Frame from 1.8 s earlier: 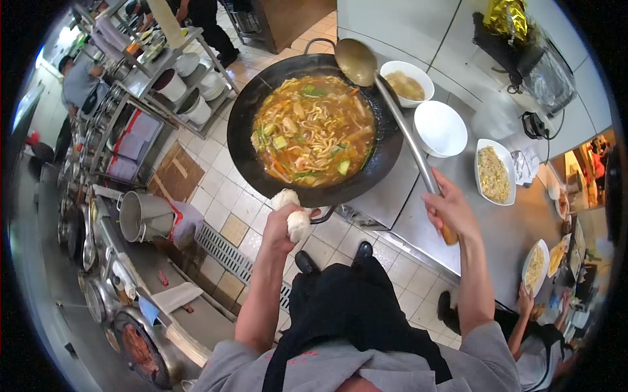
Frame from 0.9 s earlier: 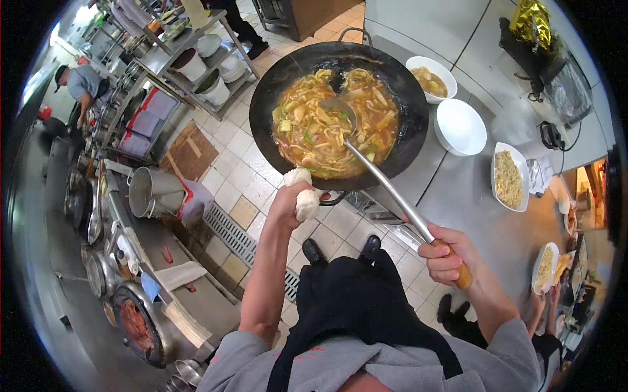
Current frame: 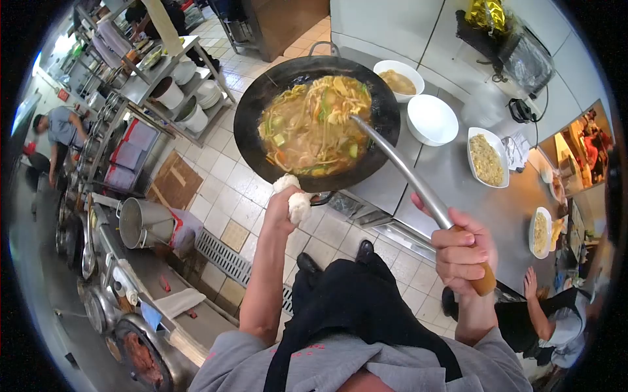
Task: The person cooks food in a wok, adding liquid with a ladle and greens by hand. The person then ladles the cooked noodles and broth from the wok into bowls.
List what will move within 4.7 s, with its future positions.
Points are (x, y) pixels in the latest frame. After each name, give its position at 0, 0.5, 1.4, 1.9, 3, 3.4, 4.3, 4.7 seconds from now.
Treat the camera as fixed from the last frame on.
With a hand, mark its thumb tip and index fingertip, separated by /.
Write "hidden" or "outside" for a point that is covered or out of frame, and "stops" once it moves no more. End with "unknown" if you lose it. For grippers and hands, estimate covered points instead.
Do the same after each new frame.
black wok: (317, 123) (319, 124) (329, 128) (327, 129) (333, 128) (337, 128) (340, 126) (343, 125)
long metal ladle with wooden handle: (399, 163) (435, 141) (458, 151) (500, 135) (482, 167) (464, 173) (472, 168) (469, 162)
white cloth: (294, 198) (295, 199) (306, 206) (306, 206) (304, 205) (305, 206) (298, 204) (295, 204)
left hand: (300, 190)/(302, 185) (301, 191)/(305, 183) (311, 199)/(315, 191) (312, 195)/(312, 193) (310, 197)/(312, 191) (311, 198)/(316, 190) (306, 197)/(309, 187) (304, 198)/(307, 188)
right hand: (458, 210)/(415, 198) (494, 203)/(446, 186) (510, 213)/(468, 195) (552, 202)/(505, 181) (494, 200)/(480, 190) (462, 227)/(472, 203) (488, 213)/(471, 196) (487, 209)/(468, 192)

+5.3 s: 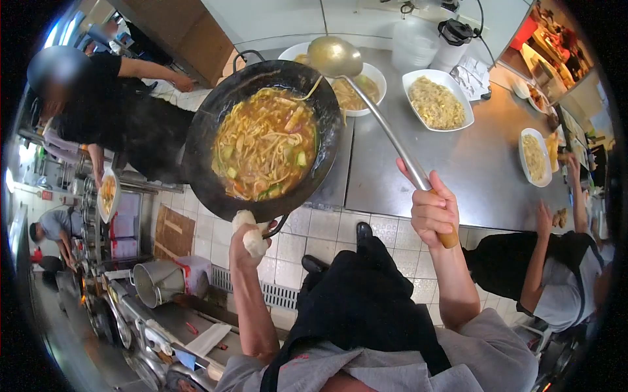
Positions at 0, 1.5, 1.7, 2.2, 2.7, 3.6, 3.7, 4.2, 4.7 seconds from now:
black wok: (263, 141) (246, 149) (248, 150) (243, 152) (242, 153) (246, 153) (245, 151) (251, 148) (250, 148)
long metal ladle with wooden handle: (387, 130) (312, 138) (283, 154) (266, 182) (258, 218) (253, 166) (249, 149) (304, 187) (340, 151)
right hand: (434, 173)/(399, 163) (362, 204)/(354, 167) (338, 201)/(326, 168) (311, 216)/(303, 196) (302, 252)/(289, 242) (346, 209)/(293, 205) (356, 205)/(295, 195) (361, 220)/(320, 211) (409, 195)/(357, 183)

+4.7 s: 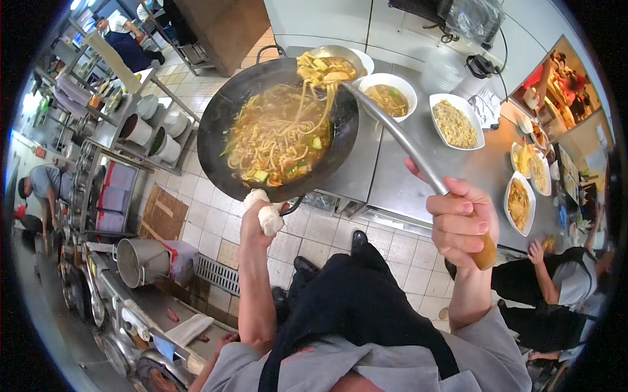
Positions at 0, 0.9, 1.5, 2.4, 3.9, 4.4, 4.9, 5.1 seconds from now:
black wok: (279, 130) (277, 130) (282, 128) (288, 127) (293, 124) (293, 124) (281, 129) (276, 131)
long metal ladle with wooden handle: (398, 134) (441, 101) (454, 124) (431, 137) (425, 148) (441, 140) (379, 131) (354, 136)
right hand: (454, 180)/(408, 166) (500, 134)/(440, 122) (476, 149)/(457, 138) (433, 196)/(440, 170) (449, 187)/(429, 172) (453, 185)/(441, 166) (413, 198)/(405, 163) (395, 192)/(387, 159)

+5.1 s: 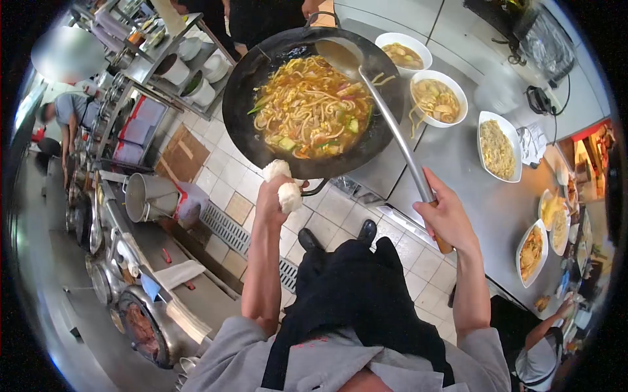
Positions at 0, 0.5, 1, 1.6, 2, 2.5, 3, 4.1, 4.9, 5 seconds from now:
black wok: (312, 103) (310, 102) (305, 104) (304, 104) (300, 106) (299, 106) (298, 106) (315, 100) (306, 99) (303, 99)
long metal ladle with wooden handle: (394, 132) (375, 153) (402, 187) (381, 196) (375, 201) (341, 183) (324, 191) (431, 127) (387, 115) (359, 122)
right hand: (419, 206)/(421, 168) (403, 243)/(411, 199) (418, 279)/(430, 235) (410, 282)/(406, 246) (401, 297)/(408, 253) (384, 270)/(374, 235) (360, 283)/(361, 240) (458, 201)/(440, 172) (404, 186)/(410, 151) (378, 191)/(383, 155)

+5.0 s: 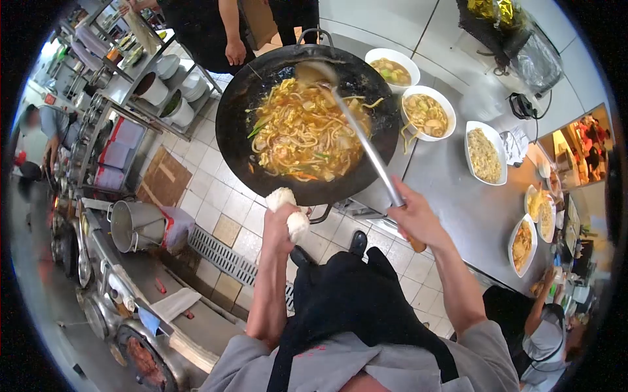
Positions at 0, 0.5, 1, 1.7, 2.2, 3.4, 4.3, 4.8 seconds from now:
black wok: (307, 124) (303, 128) (304, 126) (311, 124) (318, 116) (321, 115) (325, 111) (325, 111)
long metal ladle with wooden handle: (367, 147) (391, 160) (411, 162) (368, 199) (415, 177) (428, 172) (464, 101) (451, 108)
white cloth: (291, 215) (292, 214) (294, 214) (297, 213) (303, 201) (303, 201) (300, 203) (299, 205)
left hand: (295, 205)/(295, 196) (296, 207)/(297, 198) (298, 206)/(299, 198) (300, 205)/(301, 201) (306, 193)/(308, 189) (307, 192)/(309, 185) (305, 196)/(304, 189) (304, 193)/(299, 186)
right hand: (390, 213)/(390, 178) (413, 224)/(417, 185) (432, 235)/(439, 197) (427, 258)/(391, 241) (461, 225)/(424, 205) (472, 220)/(434, 201) (483, 128)/(468, 115) (455, 158)/(461, 130)

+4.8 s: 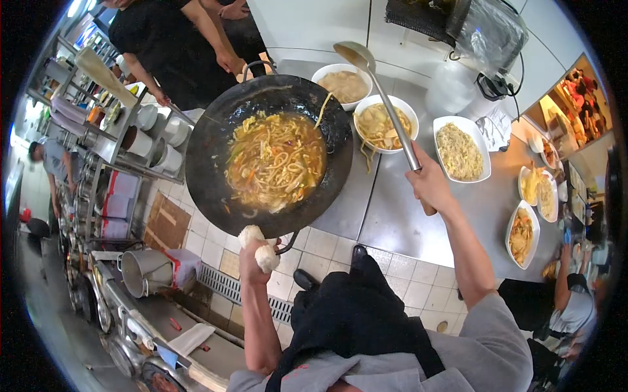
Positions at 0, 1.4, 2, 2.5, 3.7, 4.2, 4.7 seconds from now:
black wok: (269, 156) (264, 162) (256, 168) (252, 171) (250, 172) (252, 172) (257, 167)
long metal ladle with wooden handle: (395, 120) (353, 175) (347, 203) (321, 229) (302, 261) (304, 262) (318, 246)
right hand: (408, 175)/(414, 140) (380, 235)/(378, 198) (386, 278)/(384, 235) (353, 292)/(350, 254) (347, 323)/(337, 294) (347, 318)/(331, 290) (379, 296)/(343, 279)

